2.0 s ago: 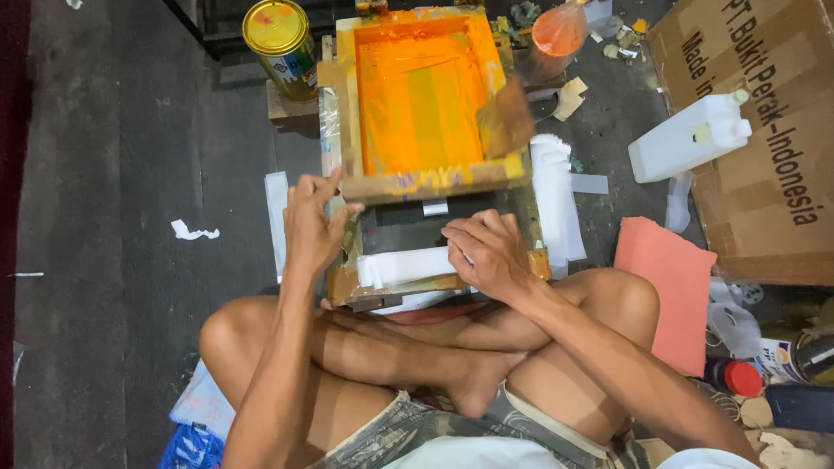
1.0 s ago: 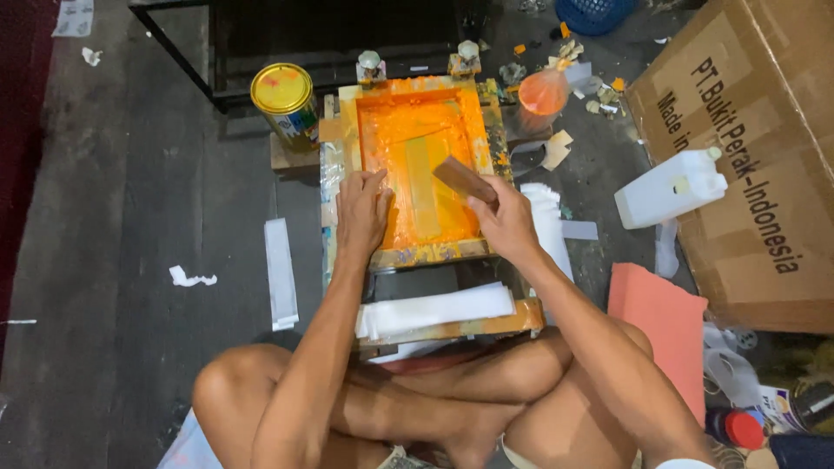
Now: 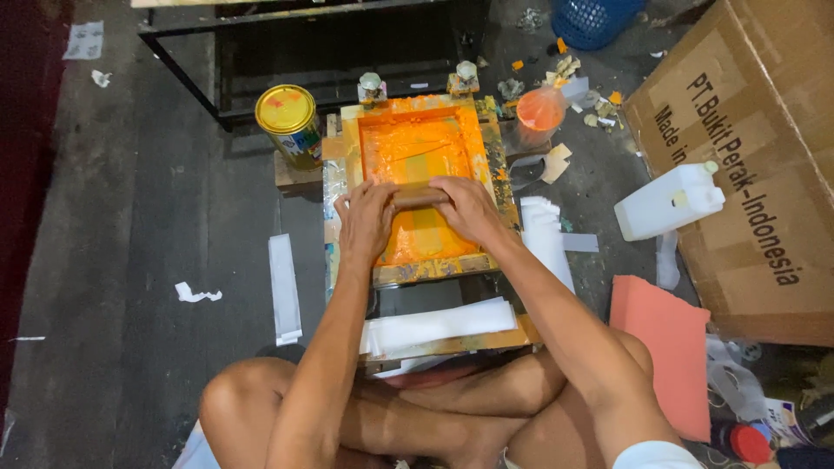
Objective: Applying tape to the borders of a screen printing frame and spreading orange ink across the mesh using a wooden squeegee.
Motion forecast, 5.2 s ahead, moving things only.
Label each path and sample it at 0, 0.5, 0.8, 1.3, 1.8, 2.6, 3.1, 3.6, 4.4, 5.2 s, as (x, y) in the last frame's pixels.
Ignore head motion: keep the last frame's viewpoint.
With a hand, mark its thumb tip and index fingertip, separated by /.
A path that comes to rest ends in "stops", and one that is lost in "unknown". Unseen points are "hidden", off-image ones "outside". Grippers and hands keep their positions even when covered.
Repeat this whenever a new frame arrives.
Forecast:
wooden squeegee: (420, 197) (431, 250) (432, 249) (421, 209) (421, 178) (425, 249) (431, 249) (422, 205) (419, 182) (428, 228)
left hand: (392, 206)/(398, 190) (405, 246)/(405, 233) (404, 245)/(398, 238) (398, 227)/(385, 193) (394, 192)/(393, 176) (397, 242)/(404, 229) (403, 250)/(394, 232) (407, 225)/(394, 213) (389, 194)/(394, 185) (407, 239)/(397, 224)
right hand: (437, 197)/(429, 186) (446, 245)/(447, 223) (448, 242)/(447, 215) (445, 212)/(444, 176) (443, 182)/(440, 171) (448, 241)/(436, 226) (444, 245)/(448, 218) (446, 220)/(451, 171) (439, 186)/(430, 180) (446, 232)/(448, 199)

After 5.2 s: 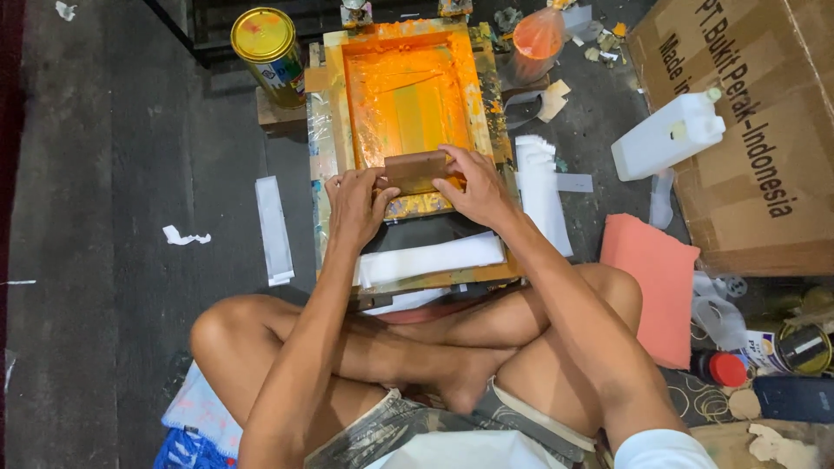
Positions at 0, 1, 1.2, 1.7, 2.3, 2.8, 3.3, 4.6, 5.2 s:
wooden squeegee: (416, 171) (411, 113) (409, 104) (414, 147) (416, 177) (416, 163) (414, 111) (418, 175) (412, 166)
left hand: (397, 190)/(387, 175) (391, 128)/(381, 117) (378, 113)/(382, 101) (384, 154)/(390, 141) (398, 192)/(389, 184) (400, 184)/(386, 160) (396, 139)/(384, 109) (392, 187)/(387, 173) (393, 189)/(382, 161)
right hand: (437, 183)/(439, 148) (434, 126)/(437, 101) (430, 107)/(431, 93) (438, 149)/(423, 138) (438, 184)/(436, 160) (439, 171)/(439, 133) (436, 130)/(443, 75) (437, 184)/(441, 164) (436, 182)/(438, 142)

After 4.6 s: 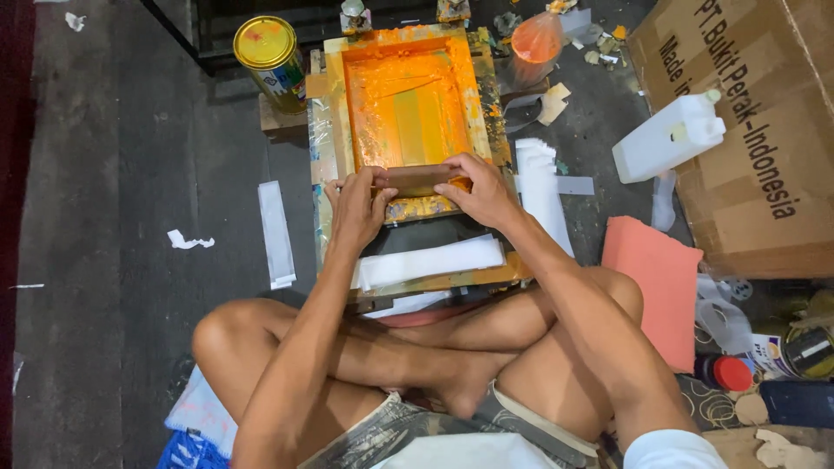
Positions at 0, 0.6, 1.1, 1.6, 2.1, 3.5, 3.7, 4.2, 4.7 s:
wooden squeegee: (418, 179) (413, 169) (412, 111) (411, 129) (420, 185) (409, 109) (408, 94) (414, 132) (421, 192)
left hand: (393, 190)/(387, 177) (394, 192)/(383, 165) (390, 130)/(382, 107) (378, 136)/(382, 117) (390, 193)/(389, 169) (389, 132)/(377, 98) (390, 114)/(380, 90) (383, 141)/(388, 123) (395, 201)/(394, 178)
right hand: (437, 187)/(441, 167) (436, 185)/(438, 146) (431, 129)/(437, 84) (435, 130)/(424, 119) (446, 187)/(436, 174) (435, 131)/(442, 79) (435, 110)/(434, 67) (435, 134)/(425, 121) (446, 191)/(435, 182)

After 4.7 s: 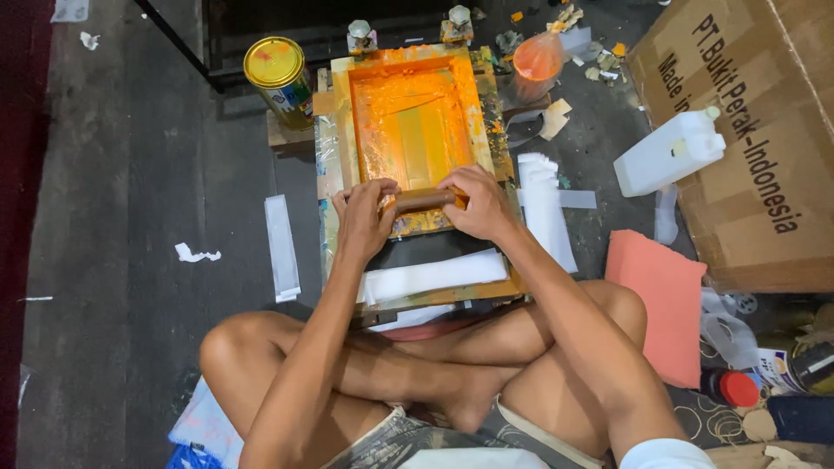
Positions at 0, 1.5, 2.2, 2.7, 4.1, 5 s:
wooden squeegee: (424, 201) (417, 112) (417, 169) (425, 191) (414, 130) (422, 192)
left hand: (397, 209)/(397, 187) (390, 126)/(388, 111) (387, 177)/(390, 156) (401, 206)/(392, 184) (388, 134)/(396, 120) (401, 207)/(393, 186)
right hand: (448, 200)/(437, 191) (437, 116)/(435, 100) (441, 177)/(440, 159) (448, 199)/(442, 171) (439, 132)/(428, 117) (455, 197)/(444, 169)

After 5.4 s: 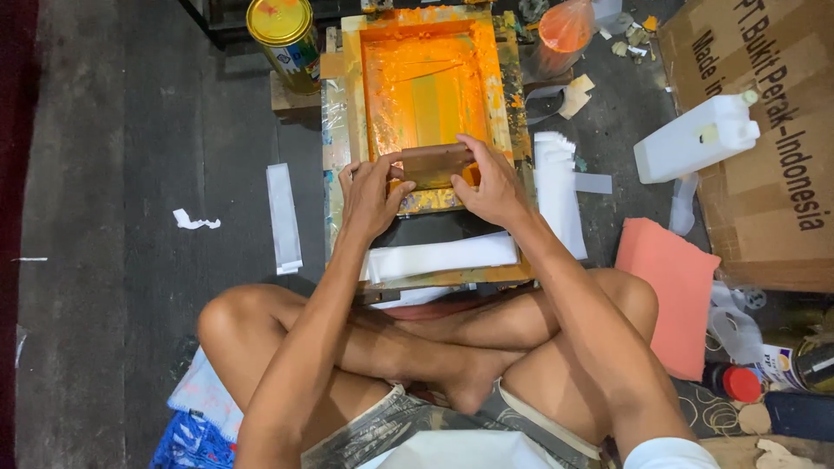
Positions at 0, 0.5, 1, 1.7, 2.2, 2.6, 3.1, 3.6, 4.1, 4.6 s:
wooden squeegee: (434, 164) (430, 114) (431, 100) (435, 176) (437, 175) (433, 146) (434, 77) (432, 122) (435, 178) (437, 170)
left hand: (413, 185)/(403, 158) (404, 134)/(399, 109) (398, 107)/(400, 91) (408, 183)/(403, 166) (411, 190)/(403, 174) (411, 166)/(402, 145) (409, 90)/(403, 75) (400, 129)/(406, 113) (408, 188)/(404, 175) (414, 188)/(404, 172)
right hand: (456, 178)/(458, 136) (454, 132)/(461, 82) (455, 107)/(449, 89) (463, 179)/(453, 166) (464, 182)/(461, 172) (457, 162)/(460, 117) (457, 88)/(453, 63) (458, 127)/(450, 114) (462, 186)/(455, 168) (459, 182)/(457, 146)

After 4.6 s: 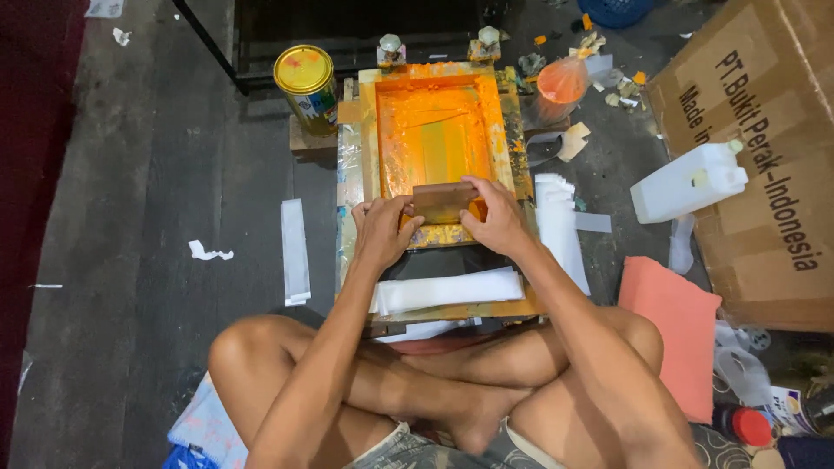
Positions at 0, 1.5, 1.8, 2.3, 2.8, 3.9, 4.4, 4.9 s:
wooden squeegee: (443, 202) (439, 204) (442, 219) (441, 194) (441, 164) (440, 209) (436, 168) (434, 149)
left hand: (422, 219)/(412, 204) (411, 214)/(416, 198) (416, 231)/(418, 221) (415, 208)/(411, 201) (413, 172)/(419, 158) (423, 229)/(412, 219) (417, 185)/(408, 172) (407, 156)/(413, 141)
right hand: (464, 214)/(462, 180) (467, 210)/(458, 194) (472, 228)/(461, 210) (460, 210)/(463, 185) (462, 166)/(458, 153) (461, 221)/(464, 191) (455, 182)/(462, 154) (456, 150)/(456, 140)

